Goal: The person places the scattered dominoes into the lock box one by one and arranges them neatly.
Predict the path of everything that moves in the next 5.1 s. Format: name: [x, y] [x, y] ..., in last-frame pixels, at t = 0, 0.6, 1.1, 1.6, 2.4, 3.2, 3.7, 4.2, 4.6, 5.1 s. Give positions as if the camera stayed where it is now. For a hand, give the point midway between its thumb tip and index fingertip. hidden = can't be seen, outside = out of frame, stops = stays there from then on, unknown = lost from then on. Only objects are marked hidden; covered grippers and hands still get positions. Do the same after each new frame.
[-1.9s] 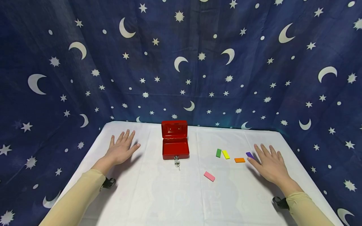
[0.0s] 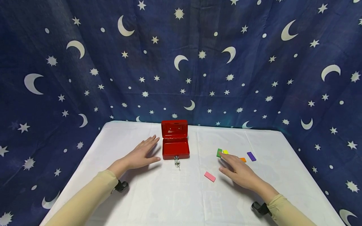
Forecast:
right hand: [221, 162] [215, 170] [214, 174] [213, 176] stops

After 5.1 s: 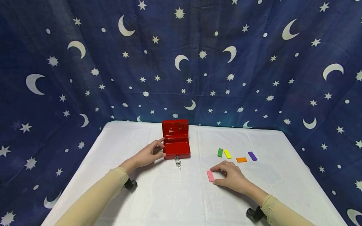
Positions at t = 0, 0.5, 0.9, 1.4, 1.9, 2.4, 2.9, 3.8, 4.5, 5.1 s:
pink domino: [210, 176] [210, 176] [210, 176] [210, 176] [210, 175] [204, 158] [195, 151] [175, 145] [167, 148] [166, 149]
right hand: [213, 178] [213, 178] [213, 178] [213, 178] [212, 177] [207, 160] [198, 152] [178, 147] [169, 149] [169, 150]

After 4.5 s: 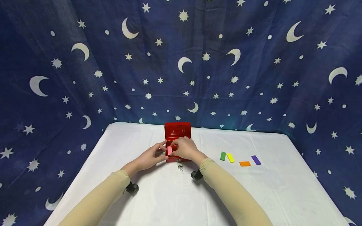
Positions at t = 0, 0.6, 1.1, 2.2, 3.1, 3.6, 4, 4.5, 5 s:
right hand: [171, 152] [171, 152] [171, 153] [171, 152] [187, 144] [204, 145] [218, 147] [228, 154] [227, 158]

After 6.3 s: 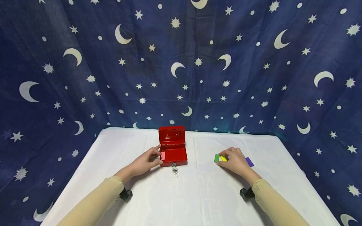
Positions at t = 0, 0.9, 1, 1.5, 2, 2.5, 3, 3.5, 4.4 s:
green domino: [217, 158] [217, 157] [217, 157] [217, 156] [216, 156] [216, 156] [216, 156] [208, 151] [185, 149]
right hand: [220, 160] [220, 158] [220, 158] [220, 159] [220, 158] [220, 159] [219, 157] [211, 152] [188, 150]

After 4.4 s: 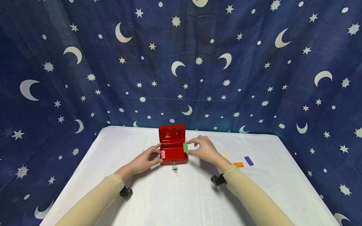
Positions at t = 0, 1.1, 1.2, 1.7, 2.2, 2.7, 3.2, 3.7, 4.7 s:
green domino: [186, 148] [168, 151] [168, 151] stops
right hand: [188, 149] [171, 152] [170, 153] stops

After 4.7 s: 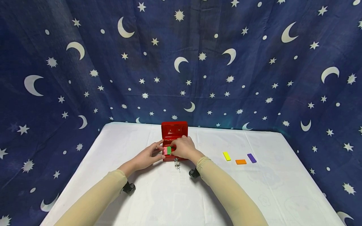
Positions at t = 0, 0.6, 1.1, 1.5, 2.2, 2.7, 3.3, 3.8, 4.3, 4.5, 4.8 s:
right hand: [172, 152] [172, 150] [181, 147] [195, 146] [220, 147] [232, 152] [231, 157] stops

